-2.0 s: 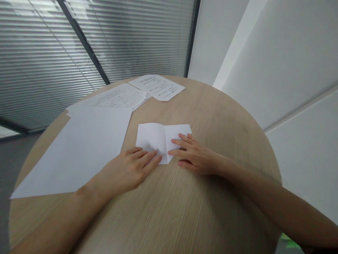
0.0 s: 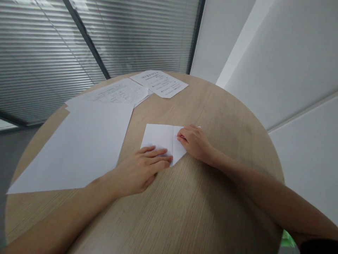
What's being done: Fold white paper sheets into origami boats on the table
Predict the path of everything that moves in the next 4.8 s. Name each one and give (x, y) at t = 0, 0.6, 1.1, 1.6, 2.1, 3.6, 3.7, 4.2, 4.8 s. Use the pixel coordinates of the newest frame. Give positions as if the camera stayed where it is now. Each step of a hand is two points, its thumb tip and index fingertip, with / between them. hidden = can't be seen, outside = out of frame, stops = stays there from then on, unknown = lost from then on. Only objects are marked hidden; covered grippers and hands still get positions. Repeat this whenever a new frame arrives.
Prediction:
left hand: (155, 170)/(172, 167) (158, 171)/(175, 168) (156, 171)/(174, 169) (157, 171)/(174, 165) (171, 159)/(174, 158) (174, 164)/(178, 153) (174, 164)/(178, 152) (173, 164)/(178, 152) (170, 169)/(175, 146)
right hand: (179, 136)/(179, 140) (179, 137)/(179, 140) (178, 136)/(179, 139) (179, 137)/(179, 134) (178, 137)/(181, 134) (188, 171)/(181, 162) (190, 168)/(183, 159) (196, 152)/(194, 142) (181, 158)/(182, 153)

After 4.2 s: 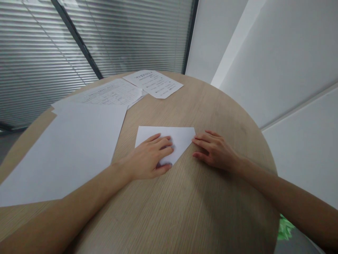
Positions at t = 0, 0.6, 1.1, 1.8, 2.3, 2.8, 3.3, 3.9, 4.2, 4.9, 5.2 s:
folded white paper sheet: (164, 143) (163, 146) (162, 149) (163, 146) (165, 144) stops
left hand: (170, 166)/(174, 154) (166, 172)/(171, 148) (150, 181)/(160, 161) (150, 163)/(154, 162) (160, 149)/(153, 147) (162, 152)/(159, 152) (163, 160)/(163, 147) (167, 161)/(165, 143) (168, 162)/(165, 143) (172, 166)/(166, 142) (172, 166)/(166, 142)
right hand: (192, 154)/(190, 143) (178, 160)/(178, 155) (179, 163)/(177, 153) (178, 164)/(176, 153) (178, 172)/(173, 170) (179, 177)/(173, 174) (181, 176)/(172, 173) (182, 172)/(173, 173) (183, 173)/(172, 172) (177, 164)/(169, 155) (173, 166)/(165, 149)

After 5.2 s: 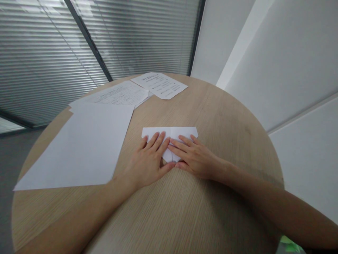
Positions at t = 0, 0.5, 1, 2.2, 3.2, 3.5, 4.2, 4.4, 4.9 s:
folded white paper sheet: (171, 143) (171, 143) (171, 142) (171, 143) (171, 142) (170, 143) (171, 143) (172, 147) (175, 149)
left hand: (175, 163)/(169, 140) (172, 169)/(168, 140) (162, 191)/(172, 162) (159, 168)/(167, 151) (162, 191)/(175, 163) (154, 187)/(162, 154) (164, 143)/(157, 140) (163, 146)/(161, 130) (168, 152)/(161, 135)
right hand: (176, 164)/(169, 147) (174, 170)/(168, 148) (171, 182)/(170, 146) unknown

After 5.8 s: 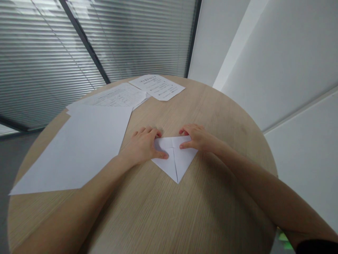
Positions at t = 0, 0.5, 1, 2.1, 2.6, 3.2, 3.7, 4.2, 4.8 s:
left hand: (166, 156)/(160, 138) (167, 155)/(159, 141) (166, 155)/(165, 145) (159, 153)/(159, 156) (155, 161)/(161, 154) (168, 181)/(159, 156) (181, 192)/(174, 153) (165, 197)/(163, 155) (155, 184)/(154, 156)
right hand: (180, 146)/(180, 136) (181, 146)/(182, 140) (183, 146)/(178, 144) (185, 152)/(184, 153) (191, 157)/(185, 153) (209, 161)/(195, 153) (177, 185)/(172, 149) (191, 190)/(181, 150) (204, 170)/(197, 150)

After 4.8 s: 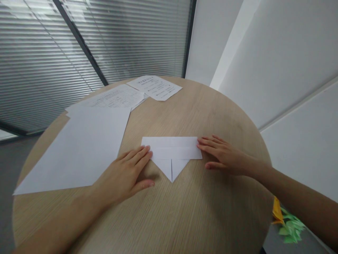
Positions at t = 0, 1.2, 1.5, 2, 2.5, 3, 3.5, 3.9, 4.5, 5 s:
folded white paper sheet: (171, 155) (170, 145) (171, 128) (171, 149) (169, 145) stops
left hand: (154, 182)/(153, 155) (154, 144)/(152, 143) (150, 130)/(148, 136) (153, 161)/(153, 161) (155, 148)/(147, 153) (153, 147)/(151, 143) (166, 170)/(173, 150) (168, 176)/(176, 153) (168, 178)/(176, 153) (166, 179)/(172, 150)
right hand: (202, 167)/(195, 147) (182, 138)/(184, 137) (189, 129)/(189, 134) (189, 156)/(188, 157) (186, 148)/(192, 151) (184, 148)/(189, 148) (184, 148)/(187, 148) (184, 148)/(187, 148) (182, 156)/(174, 150) (184, 186)/(176, 151)

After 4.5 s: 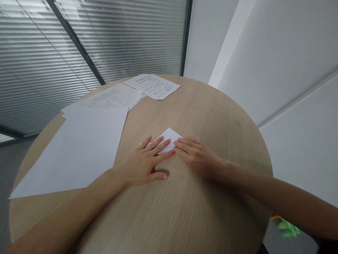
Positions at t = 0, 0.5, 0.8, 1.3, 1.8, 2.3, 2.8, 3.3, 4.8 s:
folded white paper sheet: (170, 143) (170, 143) (170, 143) (169, 143) (169, 143) (168, 143) (166, 142) (165, 131) (166, 135)
left hand: (167, 177)/(175, 152) (165, 179)/(171, 150) (158, 180)/(164, 152) (149, 185)/(153, 154) (163, 173)/(159, 151) (153, 169)/(147, 158) (156, 154)/(149, 154) (152, 145)/(145, 126) (171, 151)/(163, 124)
right hand: (181, 155)/(173, 149) (183, 185)/(175, 151) (186, 184)/(179, 151) (194, 185)/(189, 152) (171, 184)/(165, 152) (187, 165)/(183, 153) (179, 151)/(177, 153) (183, 141)/(179, 142) (166, 143)/(159, 130)

